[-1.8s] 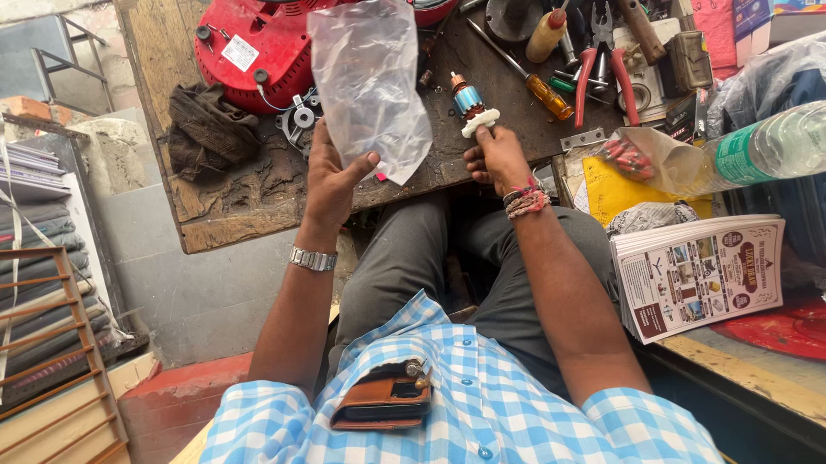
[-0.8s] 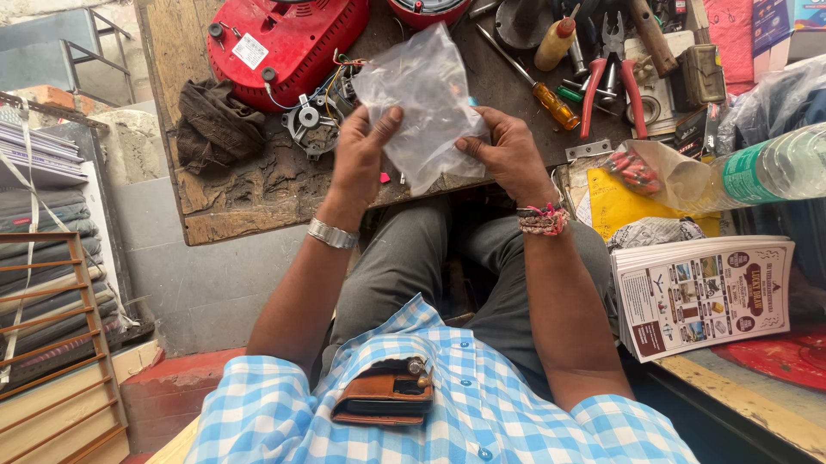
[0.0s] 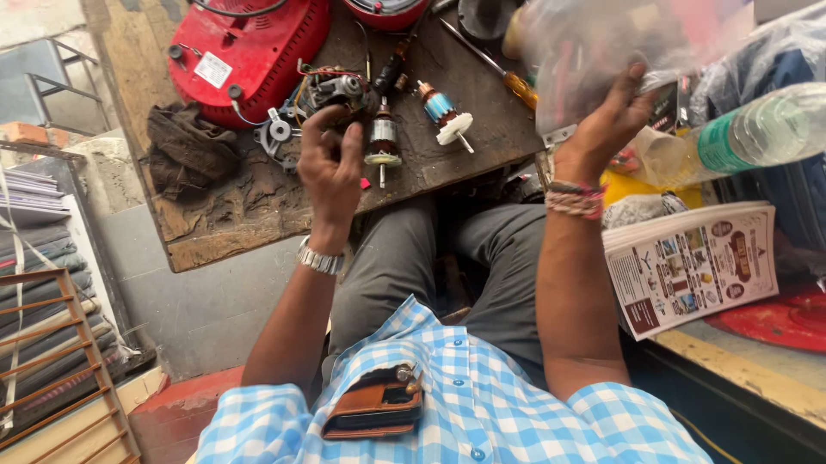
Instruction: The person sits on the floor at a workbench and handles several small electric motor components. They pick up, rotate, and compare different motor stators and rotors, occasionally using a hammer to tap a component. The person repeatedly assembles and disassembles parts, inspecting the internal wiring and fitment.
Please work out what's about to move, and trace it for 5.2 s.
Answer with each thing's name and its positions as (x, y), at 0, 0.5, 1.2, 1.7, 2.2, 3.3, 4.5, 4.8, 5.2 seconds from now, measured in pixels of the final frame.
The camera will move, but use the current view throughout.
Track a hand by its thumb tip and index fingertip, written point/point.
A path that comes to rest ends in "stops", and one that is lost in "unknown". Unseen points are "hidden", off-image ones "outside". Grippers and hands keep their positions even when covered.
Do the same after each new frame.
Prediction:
blue rotor with white fan: (440, 108) (440, 108) (442, 101) (472, 71) (482, 76) (451, 90) (452, 88) (467, 69) (534, 48)
worn grey rotor with yellowed fan: (383, 134) (383, 134) (379, 130) (374, 136) (393, 98) (408, 92) (415, 91) (408, 94) (477, 102)
left hand: (354, 129)/(342, 114) (361, 162)/(351, 160) (390, 147)/(361, 135) (386, 129)/(381, 102) (391, 127)/(373, 79) (422, 107)/(415, 71) (429, 115)/(417, 66) (429, 102)/(404, 67) (493, 100)/(465, 95)
right hand: (625, 57)/(608, 57) (483, 95)/(493, 75) (440, 110)/(460, 87) (458, 81)/(475, 40) (467, 80)/(480, 55) (454, 104)/(459, 80) (452, 103)/(459, 77) (457, 71)/(474, 49) (531, 32)/(545, 15)

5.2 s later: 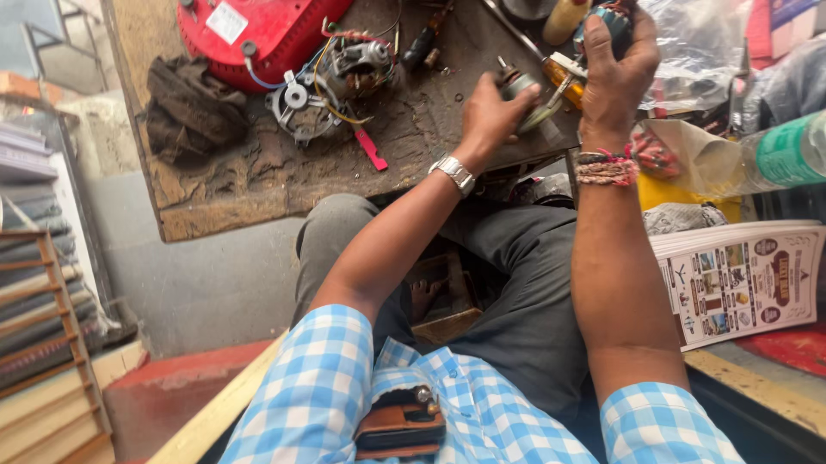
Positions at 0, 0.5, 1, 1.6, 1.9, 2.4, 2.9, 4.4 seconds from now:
blue rotor with white fan: (604, 32) (593, 43) (524, 66) (417, 79) (420, 82) (424, 86) (465, 94) (450, 84)
worn grey rotor with yellowed fan: (520, 90) (541, 71) (541, 67) stops
left hand: (537, 89)/(504, 82) (549, 118)/(534, 75) (459, 67)/(466, 69) (439, 82)/(417, 62) (441, 88)/(420, 67) (448, 98)/(425, 65) (483, 115)/(467, 65) (469, 98)/(453, 48)
right hand: (596, 16)/outside (576, 36)/(599, 13) (501, 70)/(527, 42) (469, 74)/(470, 66) (439, 58)/(447, 50) (482, 52)/(484, 51) (495, 45)/(491, 43) (496, 48)/(491, 42)

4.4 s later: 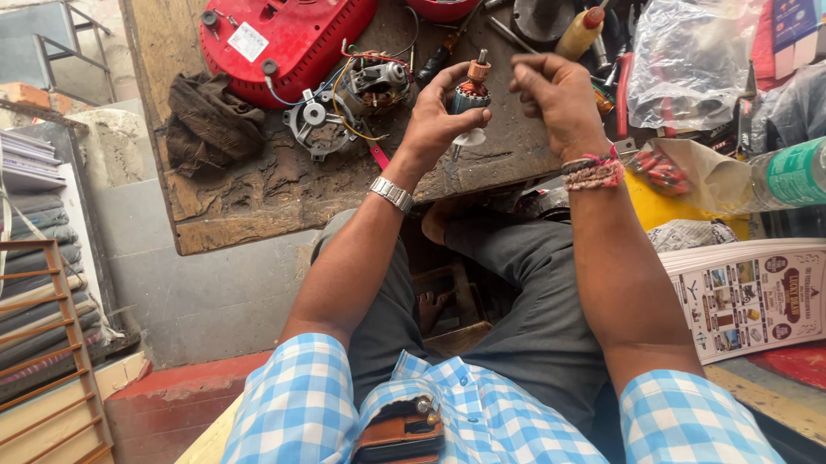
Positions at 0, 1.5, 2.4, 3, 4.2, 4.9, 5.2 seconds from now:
blue rotor with white fan: (470, 101) (516, 43) (503, 89) (476, 93) (495, 87) hidden hidden
motor stator with wires: (377, 85) (381, 73) (363, 25) (392, 33) (400, 32) (471, 56) (474, 69)
left hand: (489, 116)/(474, 66) (381, 106)/(382, 32) (390, 55)/outside (341, 22)/(391, 12) (350, 29)/(404, 10) (436, 58)/(462, 34) (428, 56)/(459, 44)
right hand: (517, 68)/(513, 61) (522, 76)/(543, 53) (487, 120)/(534, 72) (483, 130)/(493, 85) (509, 117)/(516, 81) (453, 106)/(500, 12) (460, 122)/(512, 23)

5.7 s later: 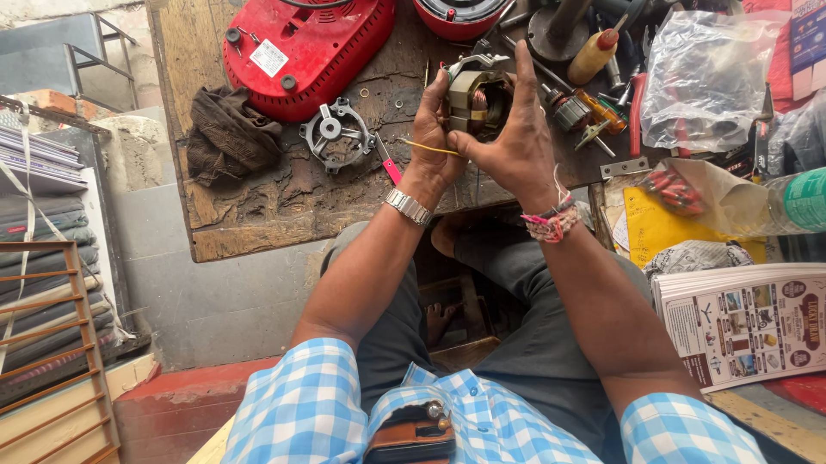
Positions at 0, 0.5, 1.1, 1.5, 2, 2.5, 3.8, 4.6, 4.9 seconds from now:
motor stator with wires: (479, 101) (492, 101) (485, 104) (484, 103) (488, 104) (492, 102) (451, 76) (486, 98) (489, 92)
left hand: (439, 74)/(467, 72) (439, 67)/(485, 82) (451, 72)/(492, 76) (446, 76)/(485, 76) (451, 74)/(489, 80) (451, 75)/(491, 77) (406, 58)/(458, 48) (450, 70)/(485, 71) (446, 72)/(484, 54)
right hand: (454, 142)/(527, 45) (482, 143)/(530, 36) (461, 144)/(524, 52) (466, 145)/(520, 51) (467, 146)/(529, 53) (468, 140)/(538, 60) (465, 182)/(432, 158) (467, 136)/(534, 48) (460, 128)/(545, 53)

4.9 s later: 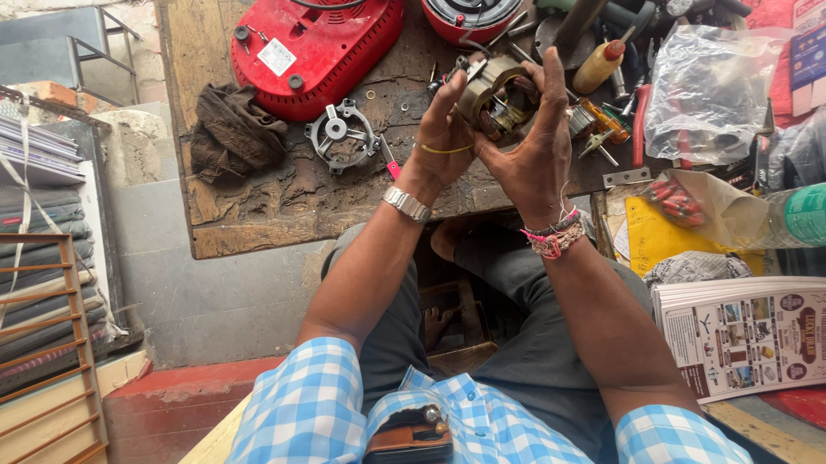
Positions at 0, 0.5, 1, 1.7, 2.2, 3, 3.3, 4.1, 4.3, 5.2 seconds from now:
blue rotor with white fan: hidden hidden (444, 125) (478, 146) (512, 126) (520, 104) (519, 103) (532, 106) (549, 105) (518, 124)
motor stator with wires: (498, 98) (478, 83) (389, 57) (394, 61) (406, 56) (485, 76) (486, 74) (477, 68) (460, 64) (459, 85)
left hand: (456, 76)/(494, 60) (439, 102)/(485, 65) (356, 70)/(374, 43) (376, 79)/(381, 22) (399, 71)/(393, 27) (489, 119)/(452, 35) (488, 121)/(449, 33) (477, 108)/(439, 33) (455, 87)/(442, 39) (417, 72)/(471, 64)
right hand: (468, 133)/(556, 62) (464, 149)/(564, 68) (451, 168)/(467, 139) (500, 189)/(501, 139) (519, 155)/(536, 113) (514, 154)/(543, 105) (510, 156)/(538, 105) (521, 153)/(560, 96) (540, 146)/(580, 93) (516, 159)/(537, 109)

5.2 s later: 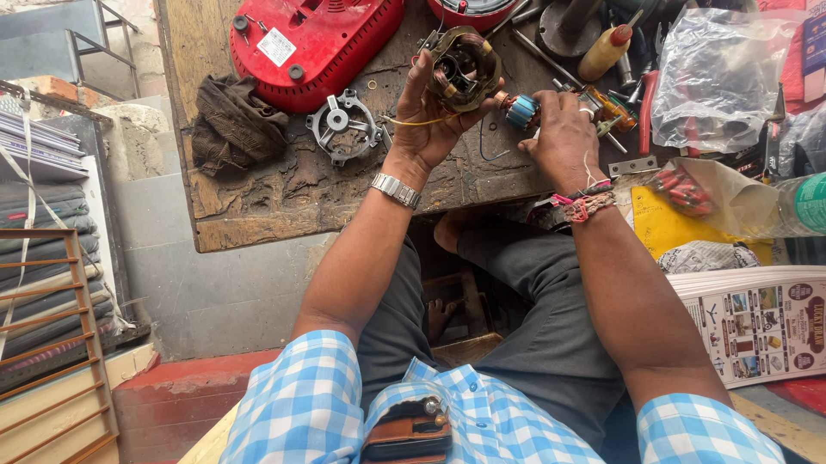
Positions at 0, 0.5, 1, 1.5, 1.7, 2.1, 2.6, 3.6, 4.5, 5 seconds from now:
blue rotor with white fan: (521, 111) (521, 111) (520, 111) (520, 111) (520, 111) (520, 104) (511, 91) (498, 93) (496, 95) (527, 93)
motor stator with wires: (461, 70) (483, 86) (489, 87) (452, 67) (428, 54) (433, 54) (454, 58) (465, 61) (461, 63) (430, 55)
left hand: (417, 57)/(473, 48) (475, 79)/(491, 58) (497, 97)/(485, 50) (407, 48)/(461, 37) (377, 45)/(431, 25) (398, 52)/(426, 30) (439, 63)/(428, 15) (454, 78)/(425, 18) (449, 74)/(424, 21) (409, 54)/(428, 33)
right hand: (519, 147)/(541, 94) (497, 80)/(509, 46) (526, 71)/(512, 60) (535, 114)/(565, 79) (524, 161)/(558, 95) (529, 134)/(545, 85) (514, 139)/(545, 81) (496, 141)/(530, 88) (494, 142)/(525, 89) (515, 138)/(560, 94)

